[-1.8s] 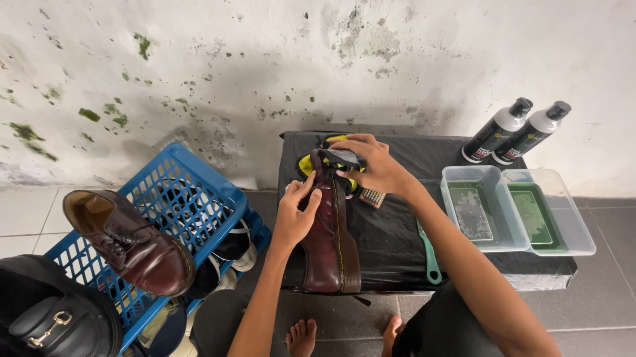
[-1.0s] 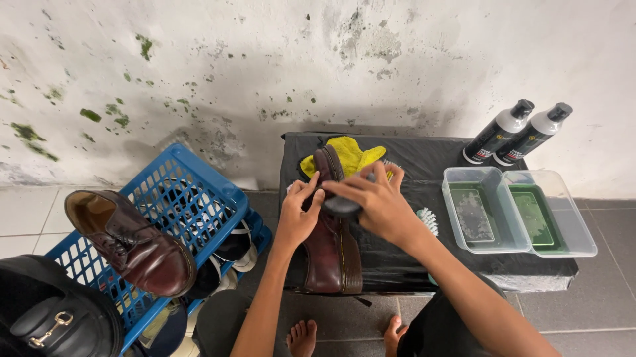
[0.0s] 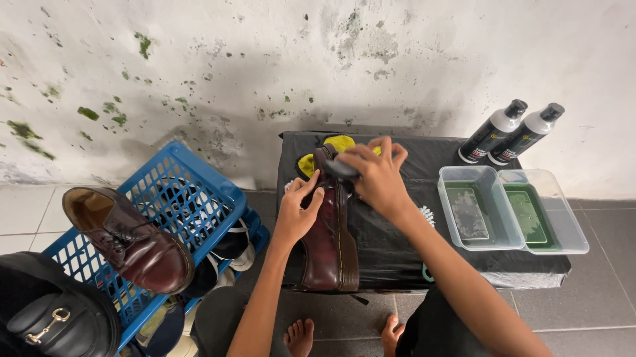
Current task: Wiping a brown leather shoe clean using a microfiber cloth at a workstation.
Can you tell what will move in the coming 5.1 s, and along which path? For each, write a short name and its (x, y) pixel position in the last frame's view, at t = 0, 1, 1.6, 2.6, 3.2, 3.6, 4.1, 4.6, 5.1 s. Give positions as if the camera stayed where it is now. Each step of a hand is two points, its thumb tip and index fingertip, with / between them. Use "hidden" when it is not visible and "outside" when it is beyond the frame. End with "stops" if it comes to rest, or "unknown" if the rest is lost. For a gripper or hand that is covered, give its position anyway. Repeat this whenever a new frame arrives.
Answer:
gray and yellow microfiber cloth: (341, 169) (337, 181) (337, 193) (335, 212) (335, 208) (338, 153) (336, 209) (331, 146) (338, 215)
right hand: (356, 175)/(341, 161) (360, 191)/(342, 175) (361, 196)/(341, 183) (365, 215)/(339, 204) (360, 210)/(337, 200) (350, 164)/(343, 147) (364, 217)/(341, 200) (351, 153)/(336, 141) (364, 219)/(341, 213)

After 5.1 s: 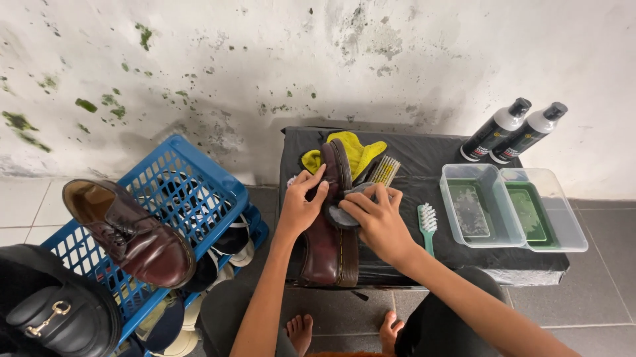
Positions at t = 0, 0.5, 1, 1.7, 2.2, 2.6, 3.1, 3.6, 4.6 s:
gray and yellow microfiber cloth: (344, 212) (346, 153) (348, 212) (368, 171) (349, 166) (347, 169) (353, 170) (348, 170) (349, 174)
right hand: (369, 217)/(346, 210) (361, 161)/(347, 146) (359, 222)/(344, 206) (352, 184)/(359, 166) (349, 172)/(351, 149) (344, 192)/(341, 161) (349, 198)/(354, 165) (344, 194)/(351, 154) (348, 187)/(357, 161)

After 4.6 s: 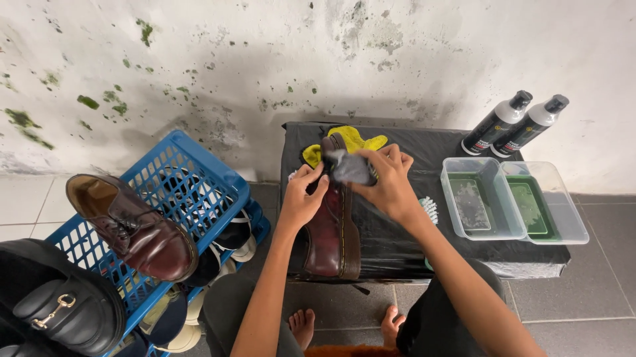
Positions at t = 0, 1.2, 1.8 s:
gray and yellow microfiber cloth: (349, 168) (350, 203) (346, 136)
right hand: (348, 181)/(356, 155) (358, 222)/(354, 187) (347, 150)/(352, 124)

